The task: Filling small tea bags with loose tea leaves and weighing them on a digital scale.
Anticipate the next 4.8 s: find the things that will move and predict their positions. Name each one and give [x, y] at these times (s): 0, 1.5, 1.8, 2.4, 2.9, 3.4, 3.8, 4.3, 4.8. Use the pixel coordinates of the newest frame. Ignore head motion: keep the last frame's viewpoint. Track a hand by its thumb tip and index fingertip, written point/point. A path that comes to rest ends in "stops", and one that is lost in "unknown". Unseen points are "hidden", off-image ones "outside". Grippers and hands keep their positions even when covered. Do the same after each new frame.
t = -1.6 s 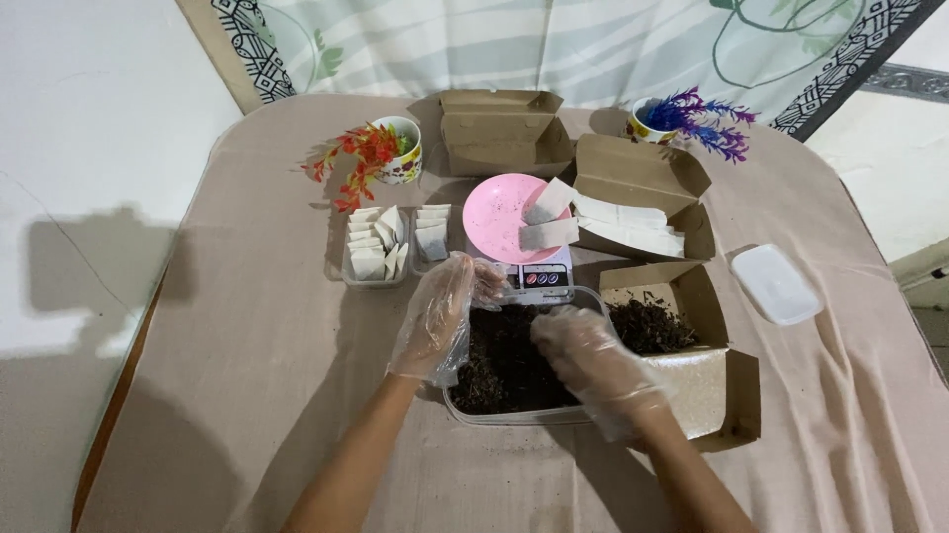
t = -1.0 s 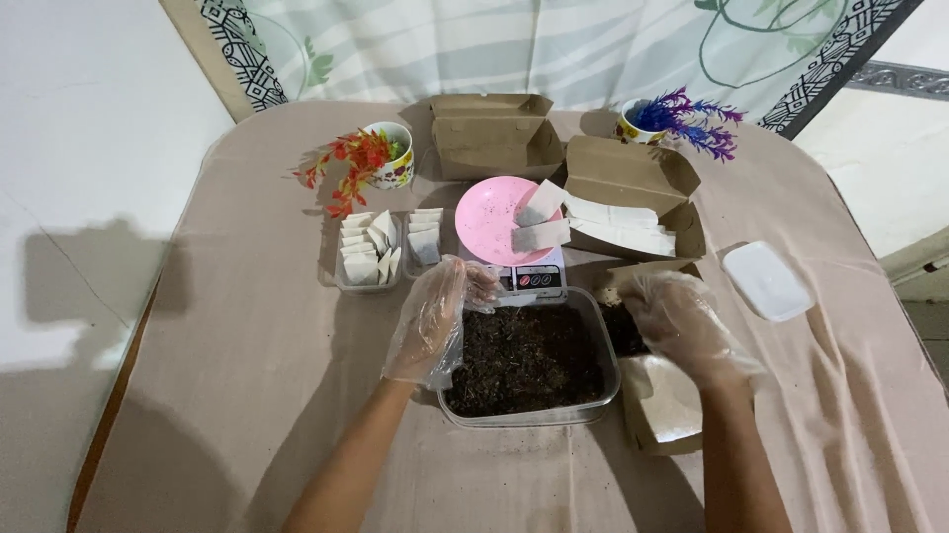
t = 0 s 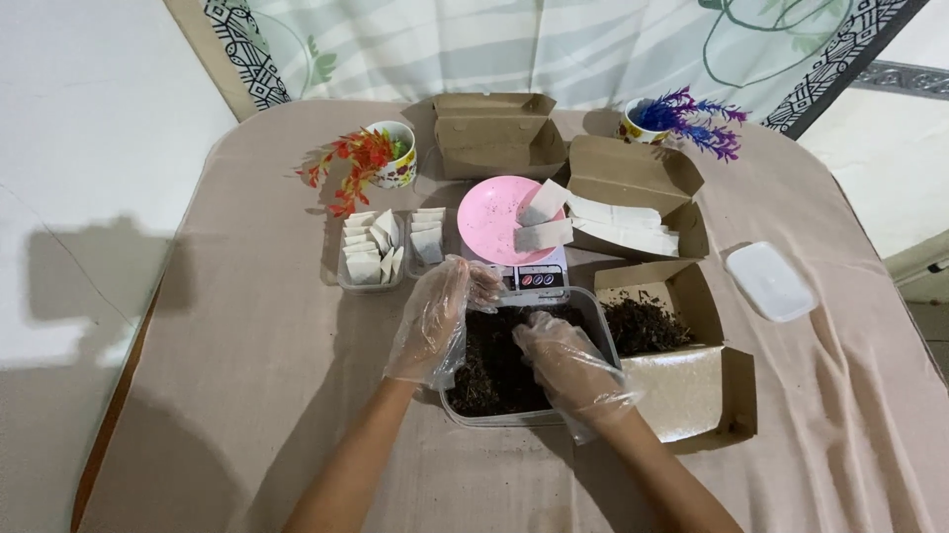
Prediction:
right hand: [531, 351]/[523, 345] [557, 325]/[551, 331] [550, 346]/[546, 346] [543, 351]/[529, 349] [609, 312]/[607, 309] [565, 338]/[564, 320] [501, 323]/[506, 327] [543, 359]/[546, 361] [555, 358]/[545, 353]

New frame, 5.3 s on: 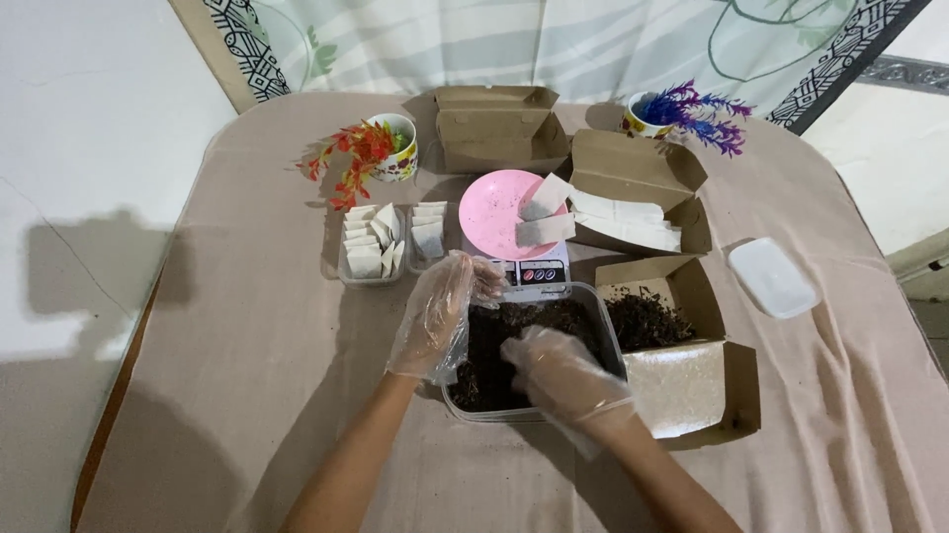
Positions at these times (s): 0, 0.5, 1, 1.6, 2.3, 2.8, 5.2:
left hand: [477, 257]/[503, 272] [465, 258]/[493, 274] [473, 259]/[494, 272] [473, 279]/[469, 257] [467, 289]/[478, 264] [477, 287]/[478, 261] [457, 267]/[492, 272]
right hand: [522, 369]/[519, 368] [529, 346]/[521, 342] [495, 367]/[492, 352] [531, 391]/[528, 378] [509, 372]/[503, 372] [633, 318]/[629, 313] [525, 347]/[511, 353]

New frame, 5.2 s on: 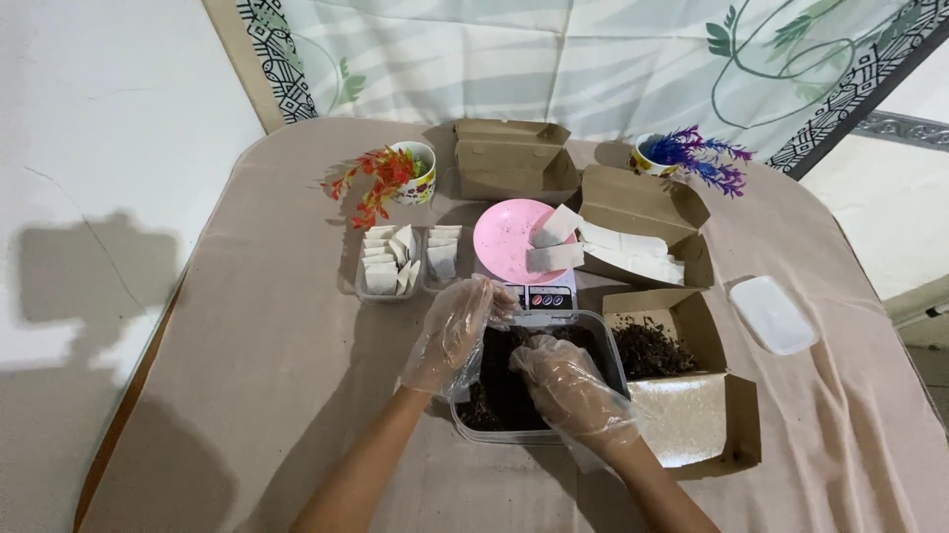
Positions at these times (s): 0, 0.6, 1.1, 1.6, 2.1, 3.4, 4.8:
left hand: [472, 287]/[505, 293] [474, 296]/[497, 291] [467, 302]/[492, 287] [464, 304]/[494, 288] [459, 303]/[493, 287] [498, 287]/[514, 297] [459, 301]/[489, 276]
right hand: [533, 369]/[519, 374] [529, 362]/[516, 380] [617, 340]/[613, 330] [590, 376]/[575, 353] [559, 359]/[549, 348] [542, 369]/[521, 359] [544, 382]/[535, 367]

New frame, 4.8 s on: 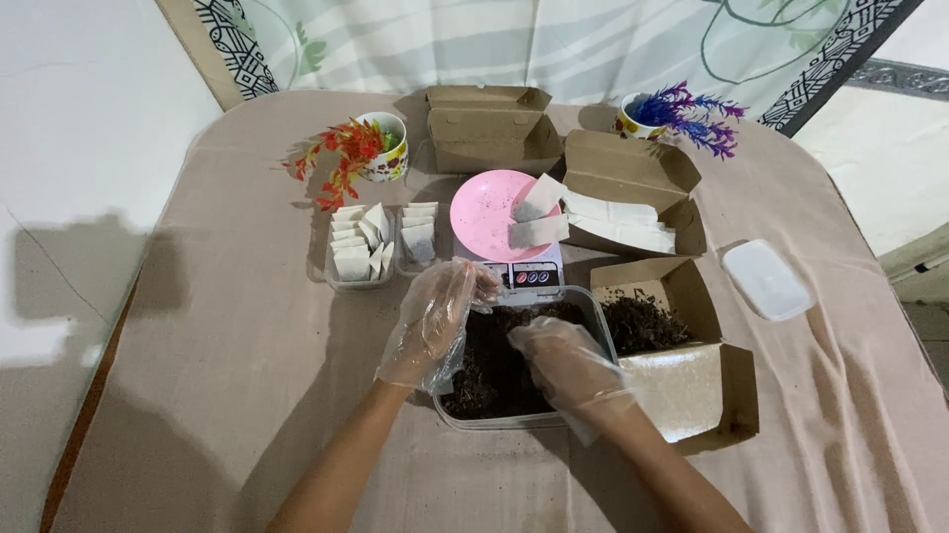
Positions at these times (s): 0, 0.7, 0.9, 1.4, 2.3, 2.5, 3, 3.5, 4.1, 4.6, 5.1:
pinch of dark tea leaves: hidden [534, 340] [592, 315] hidden hidden hidden hidden hidden hidden hidden hidden
left hand: [437, 288]/[468, 260] [423, 268]/[448, 253] [423, 263]/[451, 253] [450, 266]/[481, 275] [489, 290]/[504, 300] [489, 291]/[503, 302] [490, 291]/[503, 302] [496, 289]/[509, 300] [499, 290]/[512, 302] [486, 279]/[506, 285] [478, 267]/[497, 281]
right hand: [532, 368]/[522, 353] [541, 351]/[533, 349] [595, 328]/[590, 322] [598, 357]/[588, 335] [593, 351]/[584, 338] [555, 365]/[548, 342] [561, 348]/[545, 336] [532, 340]/[527, 343] [550, 362]/[530, 337] [568, 333]/[565, 335] [546, 357]/[539, 340]

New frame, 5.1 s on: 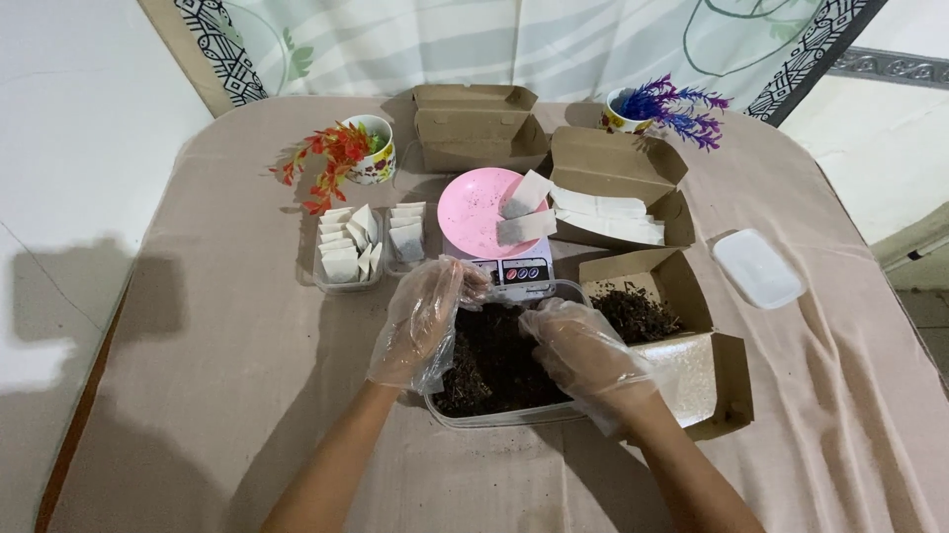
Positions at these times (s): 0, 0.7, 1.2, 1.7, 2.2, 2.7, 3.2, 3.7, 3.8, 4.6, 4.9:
pinch of dark tea leaves: hidden hidden [523, 344] [573, 301] [622, 299] hidden hidden hidden hidden hidden hidden
left hand: [463, 267]/[483, 280] [469, 271]/[488, 282] [438, 286]/[463, 259] [485, 274]/[498, 274] [487, 276]/[498, 292] [477, 289]/[494, 282] [492, 295]/[483, 295] [489, 296]/[479, 304] [488, 296]/[479, 303] [492, 295]/[474, 303] [487, 292]/[465, 305]
right hand: [536, 355]/[529, 338] [537, 328]/[531, 336] [526, 349]/[520, 353] [576, 299]/[568, 303] [631, 300]/[613, 303] [570, 363]/[559, 365] [532, 387]/[531, 343] [556, 354]/[548, 346] [527, 339]/[521, 328] [577, 362]/[556, 335] [557, 346]/[545, 323]

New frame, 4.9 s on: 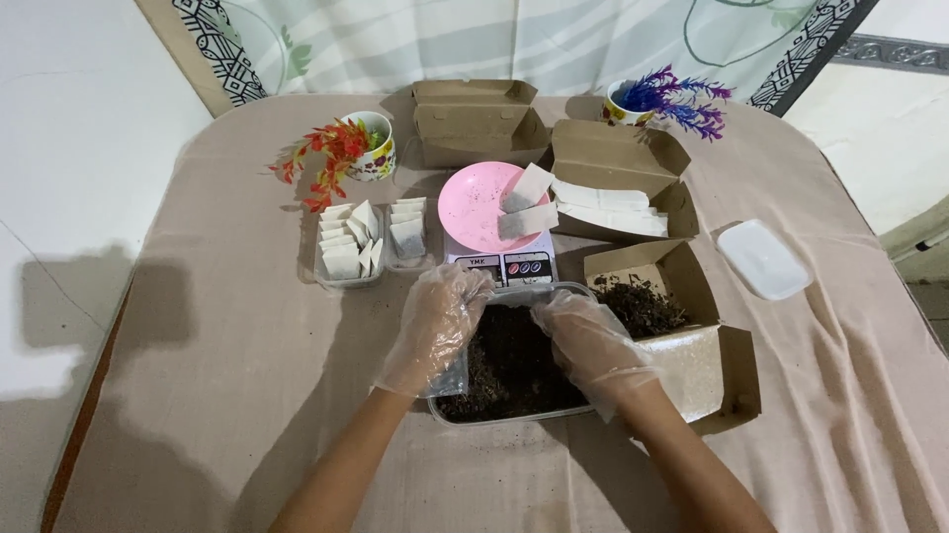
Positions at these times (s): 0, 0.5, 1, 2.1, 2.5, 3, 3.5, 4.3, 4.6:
right hand: [559, 343]/[547, 320] [570, 363]/[560, 362] [554, 340]/[550, 348] [647, 299]/[642, 304] [540, 346]/[545, 350] [574, 341]/[572, 342] [565, 358]/[562, 351] [551, 354]/[544, 352] [566, 345]/[560, 344]

